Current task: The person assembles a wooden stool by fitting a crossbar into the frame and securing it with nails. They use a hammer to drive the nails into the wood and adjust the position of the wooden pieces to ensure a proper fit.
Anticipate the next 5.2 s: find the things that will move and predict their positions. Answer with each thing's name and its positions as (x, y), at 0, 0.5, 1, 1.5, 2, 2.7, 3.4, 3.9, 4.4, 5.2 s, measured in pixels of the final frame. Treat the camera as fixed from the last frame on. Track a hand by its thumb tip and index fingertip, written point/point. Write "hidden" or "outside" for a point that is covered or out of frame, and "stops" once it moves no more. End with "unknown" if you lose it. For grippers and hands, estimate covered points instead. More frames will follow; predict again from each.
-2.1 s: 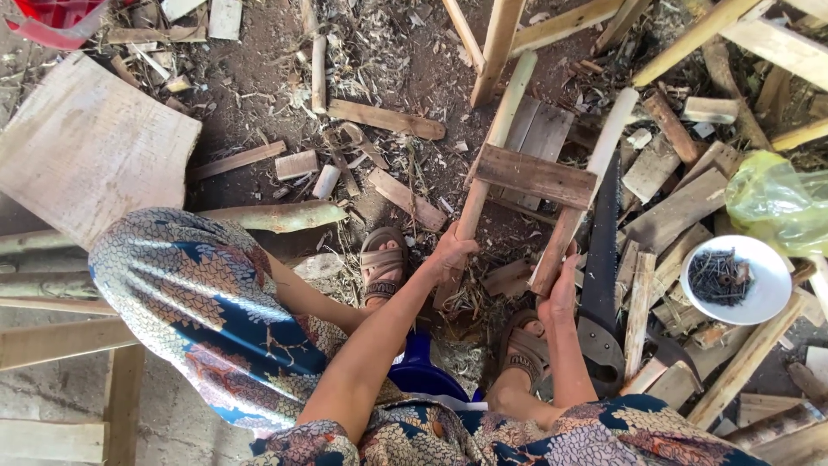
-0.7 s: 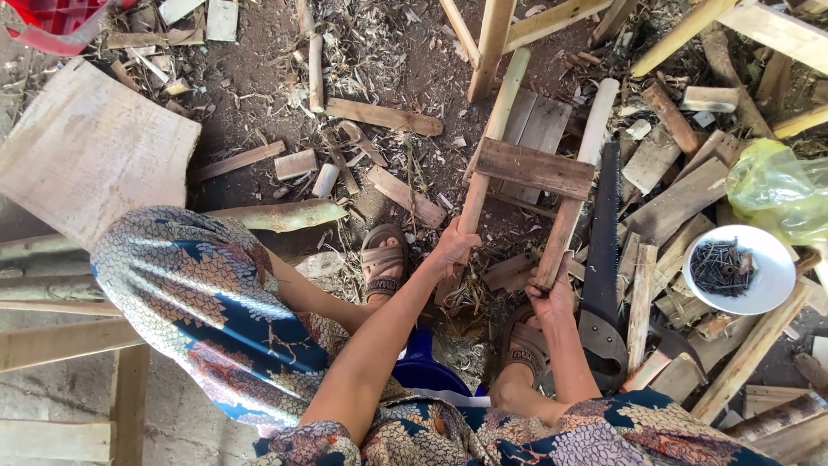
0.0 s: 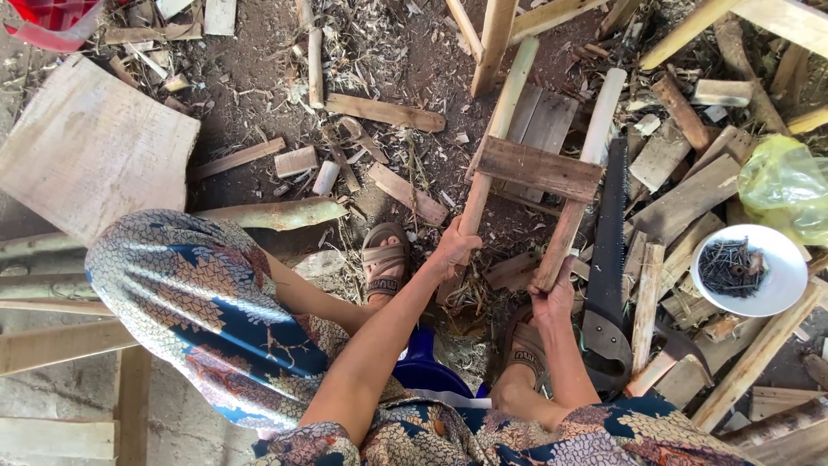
left hand: (483, 245)/(471, 217) (482, 241)/(468, 218) (481, 221)/(470, 217) (446, 239)/(461, 248) (444, 241)/(462, 250) (442, 240)/(451, 249) (464, 266)/(458, 213) (464, 264)/(462, 212) (465, 260)/(465, 209) (455, 208)/(442, 190)
right hand: (577, 255)/(547, 255) (580, 255)/(547, 255) (524, 268)/(571, 245) (526, 267)/(568, 247) (527, 267)/(569, 249) (527, 265)/(569, 246) (517, 283)/(572, 243) (529, 286)/(561, 236) (530, 284)/(557, 233) (540, 283)/(583, 231)

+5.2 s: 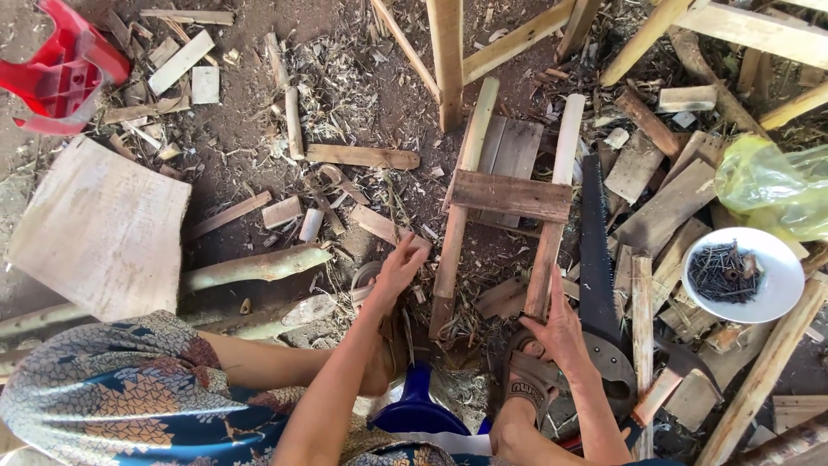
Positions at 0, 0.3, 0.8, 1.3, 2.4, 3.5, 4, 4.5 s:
U-shaped wooden frame with crossbar: (511, 197) (508, 192) (512, 194) (515, 206) outside outside outside outside
yellowish wooden pole: (468, 162) (468, 162) (470, 160) (468, 150) outside outside outside outside
white wooden pole: (561, 177) (558, 172) (563, 172) (584, 166) hidden hidden hidden outside
left hand: (427, 251)/(416, 232) (462, 242)/(433, 209) (477, 247)/(441, 214) (472, 266)/(452, 220) (524, 222)/(457, 59) (519, 226)/(506, 95) (521, 232)/(514, 108) (513, 224)/(524, 122)
right hand: (520, 318)/(555, 263) (557, 305)/(599, 268) (521, 276)/(573, 251) (538, 294)/(581, 256) (761, 352)/outside outside outside (818, 421)/(802, 259)

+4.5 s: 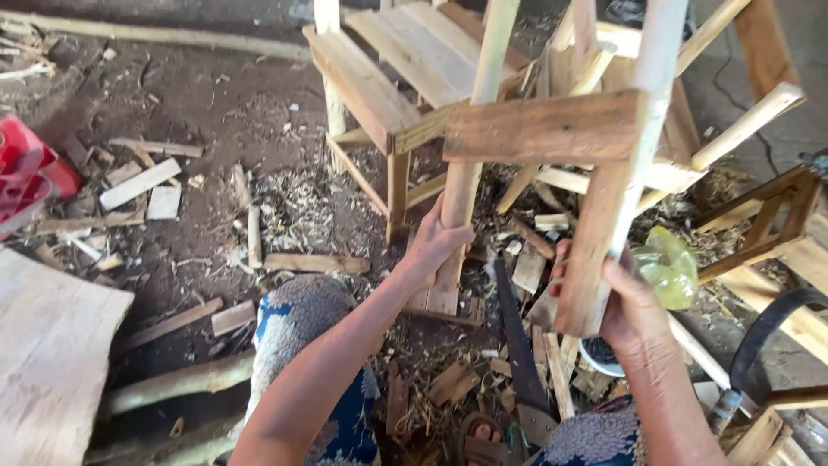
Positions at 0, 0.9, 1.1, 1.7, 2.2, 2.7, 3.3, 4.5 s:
U-shaped wooden frame with crossbar: (543, 131) (540, 133) (537, 131) (538, 127) (535, 126) (537, 124) (529, 174) (506, 311)
yellowish wooden pole: (484, 93) (482, 89) (479, 90) (478, 95) (475, 99) (478, 96) (479, 109) (533, 191)
white wooden pole: (651, 110) (639, 78) (648, 85) (645, 114) (633, 127) (637, 130) (667, 129) (654, 228)
left hand: (466, 239)/(462, 191) (468, 241)/(461, 189) (465, 241)/(460, 192) (467, 238)/(458, 191) (467, 240)/(458, 193) (474, 239)/(461, 192) (474, 259)/(467, 206) (486, 349)/(499, 309)
right hand: (606, 260)/(587, 224) (620, 258)/(584, 231) (620, 252)/(582, 229) (620, 247)/(580, 227) (626, 235)/(576, 227) (604, 255)/(575, 221) (584, 327)/(555, 282) outside/(543, 400)

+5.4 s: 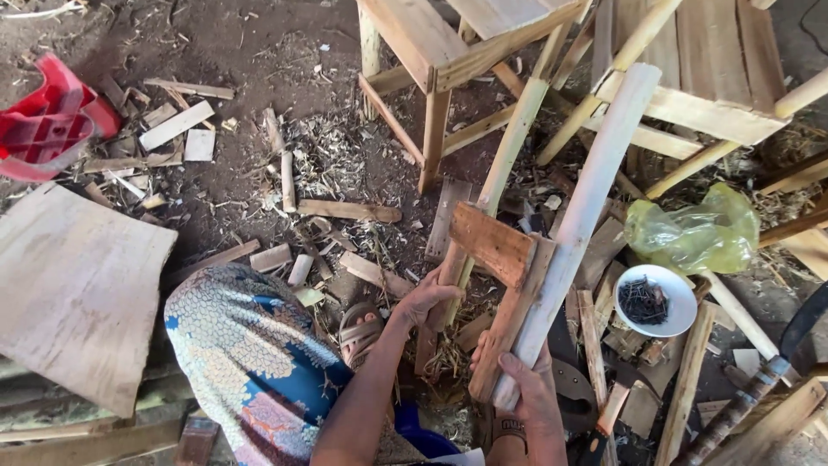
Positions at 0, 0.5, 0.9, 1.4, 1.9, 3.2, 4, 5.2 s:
U-shaped wooden frame with crossbar: (494, 246) (482, 250) (475, 253) (467, 251) (457, 252) (457, 257) (414, 237) (447, 257)
yellowish wooden pole: (492, 194) (476, 224) (473, 231) (473, 226) (482, 214) (505, 201) (506, 244) (650, 353)
white wooden pole: (577, 227) (536, 247) (523, 250) (511, 245) (493, 240) (487, 234) (436, 200) (481, 228)
left hand: (457, 294)/(464, 264) (454, 301)/(444, 277) (452, 308)/(440, 292) (453, 309)/(439, 298) (455, 308)/(441, 301) (493, 281)/(487, 267) (457, 259)/(439, 236) (488, 288)/(482, 265)
right hand: (502, 359)/(507, 319) (491, 327)/(498, 304) (487, 323)/(493, 301) (475, 322)/(486, 295) (462, 319)/(475, 297) (455, 309)/(475, 281) (476, 293)/(479, 300) (591, 336)/(619, 334)

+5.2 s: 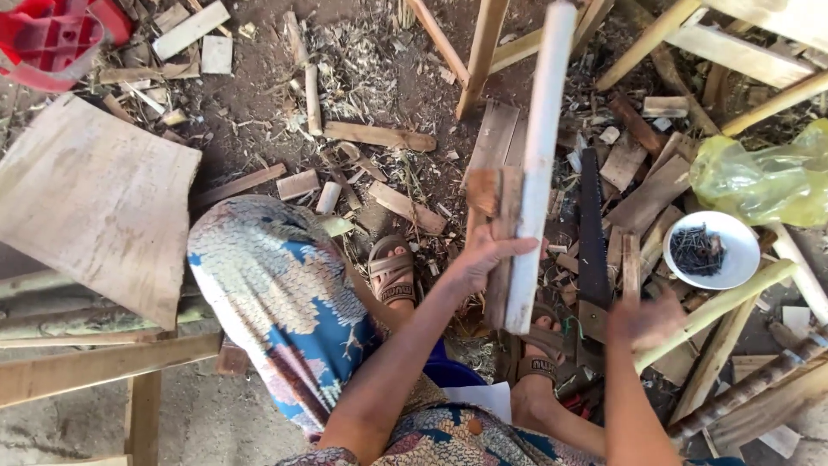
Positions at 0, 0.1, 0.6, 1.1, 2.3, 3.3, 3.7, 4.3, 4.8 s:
U-shaped wooden frame with crossbar: (492, 201) (475, 179) (347, 0) (371, 28) (545, 192) (566, 213) (560, 214) (541, 212) (512, 203)
yellowish wooden pole: (705, 317) (705, 317) (705, 317) (705, 317) (705, 317) (745, 348) (746, 325) (696, 274) (576, 209)
white wooden pole: (538, 168) (515, 147) (410, 106) (429, 105) (585, 185) (581, 211) (578, 211) (572, 215) (555, 207)
small slatted wooden stool: (502, 145) (502, 145) (496, 138) (509, 113) stops
left hand: (538, 243)/(531, 212) (518, 228)/(502, 186) (446, 190)/(440, 176) (457, 198)/(454, 184) (542, 260)/(525, 248) (539, 266)/(528, 252) (534, 264)/(524, 260) (537, 268)/(525, 251) (482, 223)/(471, 212)
right hand: (635, 292)/(670, 294) (592, 261)/(608, 255) (518, 194)/(510, 207) (528, 163)/(525, 173) (654, 278)/(660, 275) (681, 346)/(680, 356) (671, 325)/(648, 325) (629, 298)/(615, 304) (549, 278)/(558, 293)

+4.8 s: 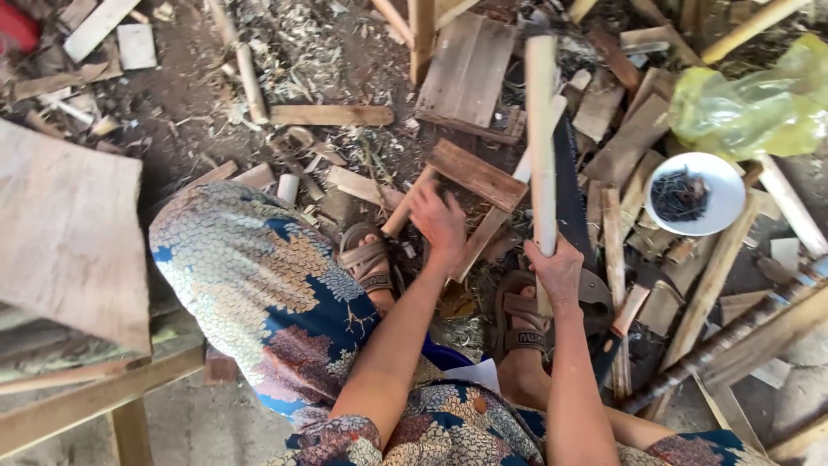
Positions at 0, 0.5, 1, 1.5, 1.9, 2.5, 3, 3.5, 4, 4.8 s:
yellowish wooden pole: (542, 168) (462, 191) (427, 115) (463, 135) (493, 167) (484, 155) (444, 154) (401, 130) (402, 127) (489, 193)
white wooden pole: (523, 168) (523, 168) (523, 168) (523, 168) (519, 169) (513, 190) (503, 198) (456, 218) (454, 231) (526, 243)
left hand: (452, 194)/(439, 184) (423, 192)/(428, 169) (404, 191)/(388, 187) (451, 215)/(433, 213) (479, 239)/(455, 238) (472, 231)/(447, 228) (414, 214)/(399, 212) (396, 196)/(376, 198) (401, 192)/(384, 195) (467, 253)/(454, 242)
right hand: (525, 242)/(535, 257) (540, 229)/(549, 216) (521, 216)/(533, 221) (489, 240)/(492, 239) (485, 236)/(493, 235) (485, 224)/(502, 223) (467, 221)/(493, 218) (444, 262)/(462, 263) (441, 251)/(462, 251) (504, 247)/(524, 253)

